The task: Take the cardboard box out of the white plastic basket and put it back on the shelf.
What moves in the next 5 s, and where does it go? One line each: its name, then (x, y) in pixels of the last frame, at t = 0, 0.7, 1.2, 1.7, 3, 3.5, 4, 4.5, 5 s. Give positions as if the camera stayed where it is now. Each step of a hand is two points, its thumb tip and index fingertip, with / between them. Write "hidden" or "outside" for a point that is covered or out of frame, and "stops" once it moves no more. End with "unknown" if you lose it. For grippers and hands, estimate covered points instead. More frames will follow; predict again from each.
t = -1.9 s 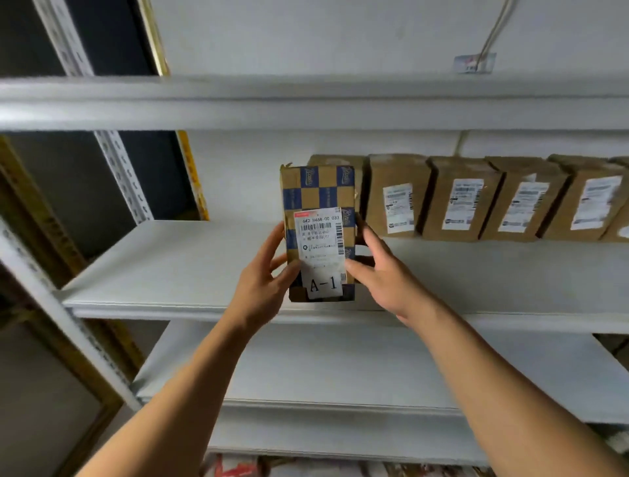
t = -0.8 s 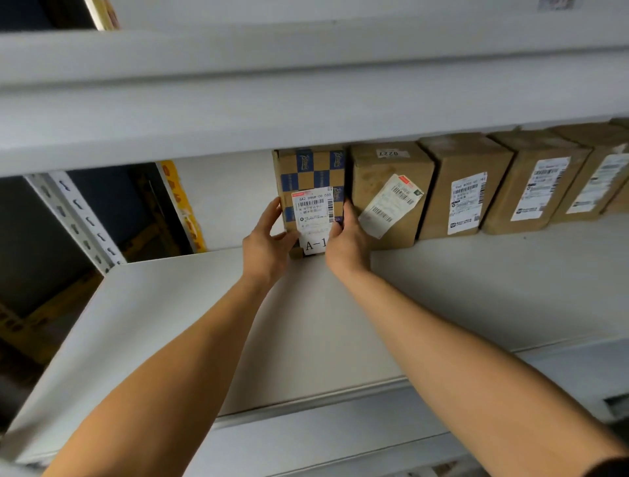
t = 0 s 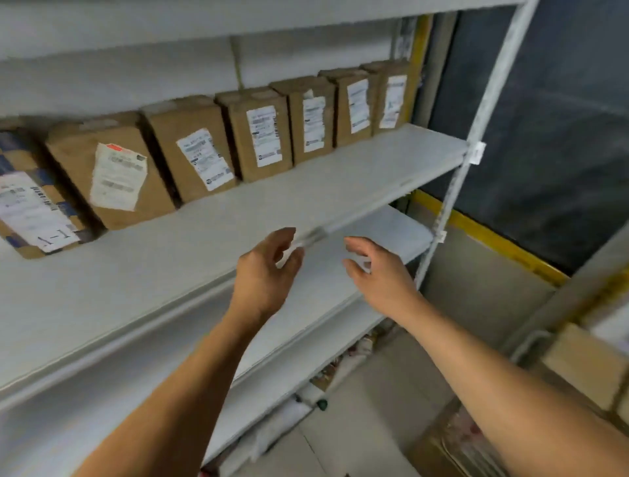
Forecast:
brown cardboard box with white label: (587, 366) (587, 366) (583, 357) (586, 267) (407, 123) (404, 107) stops
left hand: (300, 252)/(293, 235) (571, 355)/(556, 337) (565, 356)/(549, 348) (576, 246)/(550, 251) (395, 127)/(391, 97) (404, 111)/(395, 91) (406, 110)/(402, 96) (457, 173)/(455, 163) (570, 328)/(561, 313)
right hand: (344, 259)/(345, 238) (598, 371)/(610, 372) (590, 384)/(606, 396) (621, 290)/outside (439, 112)/(441, 97) (433, 100)/(434, 87) (434, 102)/(438, 92) (478, 192)/(479, 183) (620, 366)/outside

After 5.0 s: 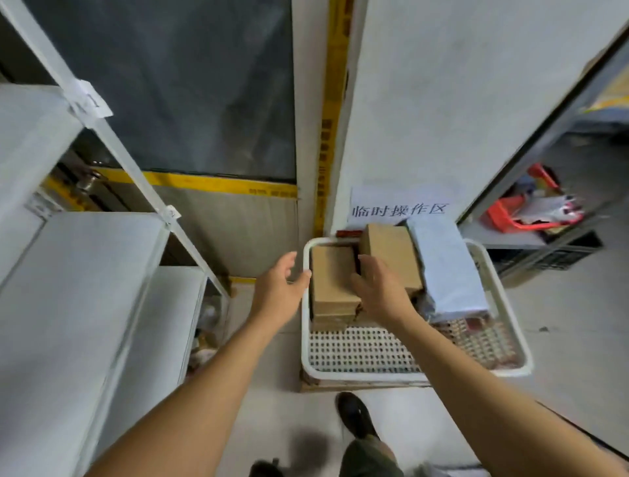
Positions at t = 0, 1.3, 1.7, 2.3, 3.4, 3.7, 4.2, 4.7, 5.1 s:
brown cardboard box with torn top: (392, 256) (341, 240) (170, 264) outside outside outside outside outside outside
left hand: (308, 271)/(297, 254) (351, 284)/(317, 252) (97, 351)/(61, 300) unknown
right hand: (354, 275)/(358, 259) (352, 251)/(358, 239) (241, 246)/(200, 258) outside outside outside outside (104, 236)/(96, 218) (352, 284)/(353, 264)

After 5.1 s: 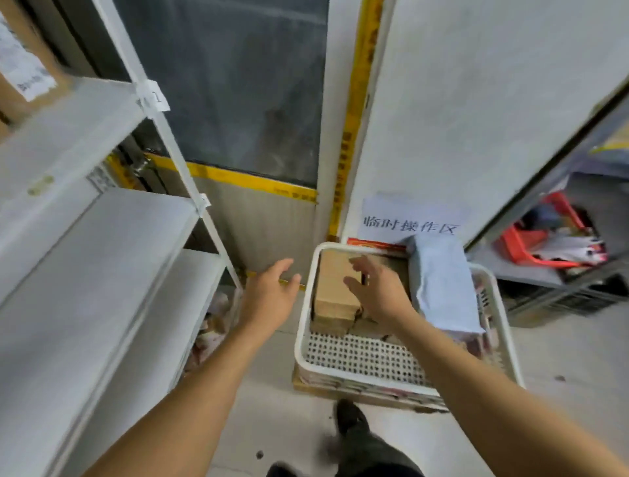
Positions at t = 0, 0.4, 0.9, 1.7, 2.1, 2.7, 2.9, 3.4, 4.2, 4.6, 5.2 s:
pale blue plastic-wrapped parcel: (444, 283) (444, 283) (441, 276) (281, 247) (32, 259) outside outside outside outside outside outside
left hand: (298, 274)/(292, 258) (424, 287)/(404, 270) (433, 299)/(415, 279) (250, 255)/(217, 231) (6, 299)/(7, 265) outside outside outside outside outside (259, 295)/(249, 279)
right hand: (344, 278)/(349, 261) (451, 286)/(465, 271) (451, 291)/(457, 274) (294, 268)/(277, 267) (122, 248)/(107, 227) outside outside outside outside outside (314, 295)/(319, 275)

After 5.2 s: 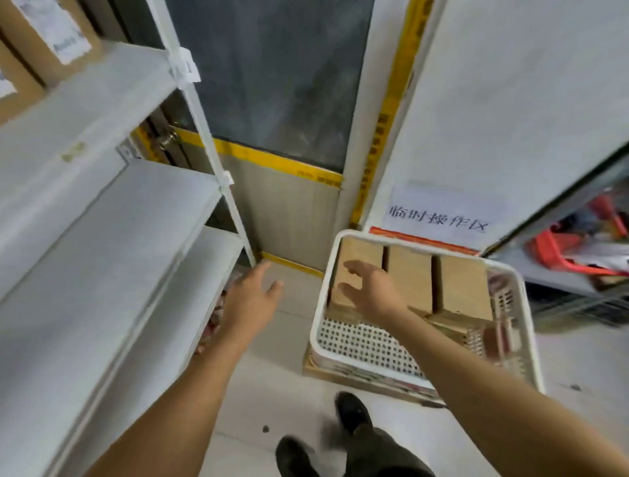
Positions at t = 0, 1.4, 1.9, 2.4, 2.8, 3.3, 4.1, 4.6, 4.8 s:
brown cardboard box labelled A-1: (463, 290) (476, 266) (328, 254) outside outside outside outside stops
left hand: (282, 279)/(273, 262) (465, 256)/(454, 252) (303, 269)/(266, 216) outside unknown
right hand: (338, 283)/(343, 262) (501, 285)/(507, 255) (373, 222)/(362, 198) outside outside outside outside (198, 238)/(193, 213) (303, 273)/(304, 262)

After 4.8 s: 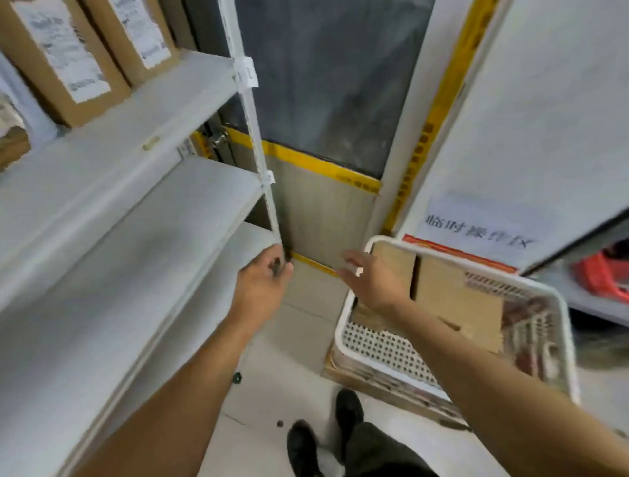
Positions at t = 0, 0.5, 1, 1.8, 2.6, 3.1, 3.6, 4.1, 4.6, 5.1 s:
brown cardboard box labelled A-2: (440, 287) (440, 287) (449, 284) (434, 248) outside outside outside outside stops
left hand: (290, 265)/(283, 251) (434, 297)/(420, 278) (443, 305)/(425, 280) (419, 248)/(401, 221) outside outside outside outside (254, 248)/(247, 233) (384, 283)/(374, 265)
right hand: (338, 270)/(339, 260) (464, 309)/(469, 299) (453, 307)/(469, 300) (457, 271)/(471, 223) (19, 172)/outside outside outside outside (300, 251)/(295, 236) (404, 288)/(414, 279)

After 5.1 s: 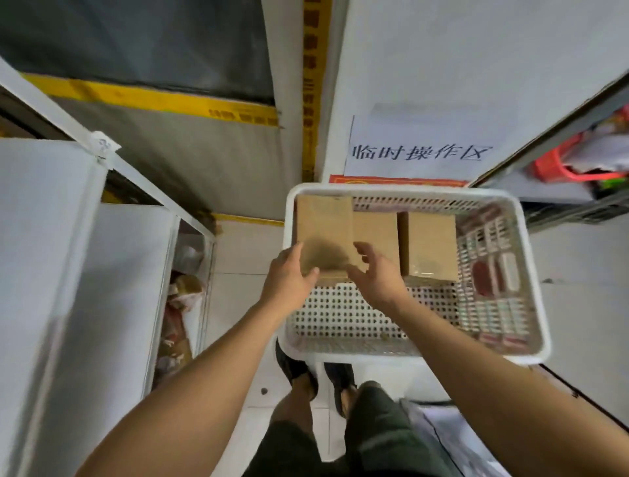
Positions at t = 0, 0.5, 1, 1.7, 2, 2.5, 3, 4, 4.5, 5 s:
brown cardboard box with torn A-2 label: (325, 234) (327, 230) (329, 214) hidden hidden hidden hidden hidden hidden hidden
left hand: (318, 264)/(300, 239) (322, 255)/(299, 235) (276, 221)/(296, 207) unknown
right hand: (344, 264)/(354, 242) (342, 247)/(348, 244) (373, 260)/(365, 181) unknown

